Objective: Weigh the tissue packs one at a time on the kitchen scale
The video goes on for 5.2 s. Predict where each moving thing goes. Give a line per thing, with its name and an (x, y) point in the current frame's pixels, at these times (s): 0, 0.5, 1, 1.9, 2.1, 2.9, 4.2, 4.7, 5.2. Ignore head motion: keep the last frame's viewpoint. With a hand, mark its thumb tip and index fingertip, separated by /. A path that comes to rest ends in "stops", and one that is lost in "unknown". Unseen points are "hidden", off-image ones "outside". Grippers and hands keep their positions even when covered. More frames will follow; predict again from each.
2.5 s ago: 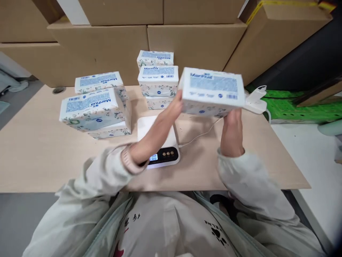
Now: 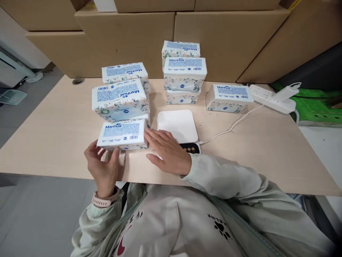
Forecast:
Manhua tissue pack: (123, 135) (124, 146) stops
Manhua tissue pack: (229, 99) (229, 99) (238, 95) (112, 122) stops
Manhua tissue pack: (184, 74) (184, 74) (184, 74) (184, 74) (184, 74) (184, 74) (184, 74) (184, 74) (195, 88)
left hand: (120, 148)/(97, 141) (214, 97)/(216, 98) unknown
right hand: (147, 154)/(141, 134) (263, 98)/(257, 95) (262, 102)/(258, 90) (217, 128)/(213, 115) (217, 128)/(212, 116) (216, 128)/(209, 117) (210, 98)/(202, 95) (214, 73)/(206, 70) (226, 98)/(209, 82)

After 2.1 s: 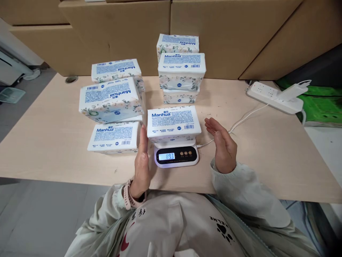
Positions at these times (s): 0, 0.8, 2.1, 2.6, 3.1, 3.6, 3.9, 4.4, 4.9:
Manhua tissue pack: (182, 71) (182, 71) (182, 71) (182, 71) (191, 89) (172, 122) stops
left hand: (143, 153)/(143, 125) (146, 150)/(145, 125) (155, 140)/(154, 113) unknown
right hand: (215, 133)/(210, 119) (214, 133)/(207, 120) (208, 100)/(199, 97) (214, 70)/(205, 67) (225, 101)/(207, 83) (209, 134)/(207, 113) (225, 129)/(216, 114) (225, 128)/(214, 115) (224, 129)/(212, 116)

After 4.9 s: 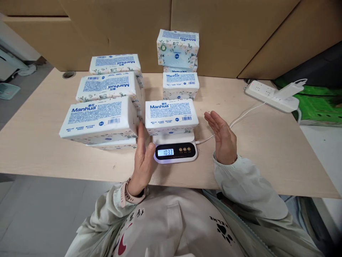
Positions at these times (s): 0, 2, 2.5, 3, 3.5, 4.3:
Manhua tissue pack: (181, 85) (181, 85) (180, 86) (184, 104) (171, 119) (171, 119)
left hand: (153, 143)/(142, 120) (110, 152)/(54, 134) unknown
right hand: (222, 124)/(211, 112) (161, 147)/(158, 142) (202, 76)/(193, 83) (210, 117)/(200, 96) (224, 135)/(218, 114) (223, 133)/(213, 115)

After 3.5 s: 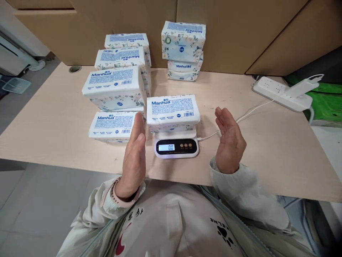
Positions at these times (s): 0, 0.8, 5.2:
right hand: (227, 131)/(221, 109) (226, 128)/(216, 111) (220, 128)/(209, 115)

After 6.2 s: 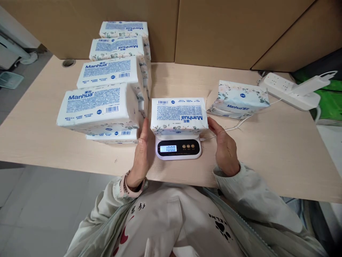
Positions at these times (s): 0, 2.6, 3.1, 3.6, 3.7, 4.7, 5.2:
Manhua tissue pack: (238, 100) (250, 99) (185, 123) (179, 116) stops
right hand: (219, 131)/(208, 117) (307, 87)/(268, 80) (209, 109)/(201, 89) (215, 90)/(202, 95) (226, 97)/(210, 97) (234, 135)/(217, 117) (229, 136)/(213, 119)

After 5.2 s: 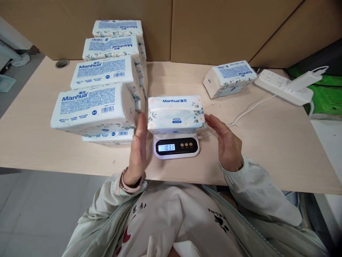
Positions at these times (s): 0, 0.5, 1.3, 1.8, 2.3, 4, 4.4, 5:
Manhua tissue pack: (94, 109) (94, 109) (94, 109) (94, 109) (94, 109) (94, 109) (172, 106) (173, 112)
Manhua tissue pack: (176, 114) (176, 114) (176, 114) (176, 114) (180, 112) (225, 81) stops
right hand: (226, 134)/(209, 117) (220, 136)/(209, 117) (217, 135)/(209, 117) (221, 135)/(210, 117) (194, 140)/(208, 104) (134, 113)/(127, 98) (216, 129)/(200, 93) (218, 123)/(206, 104)

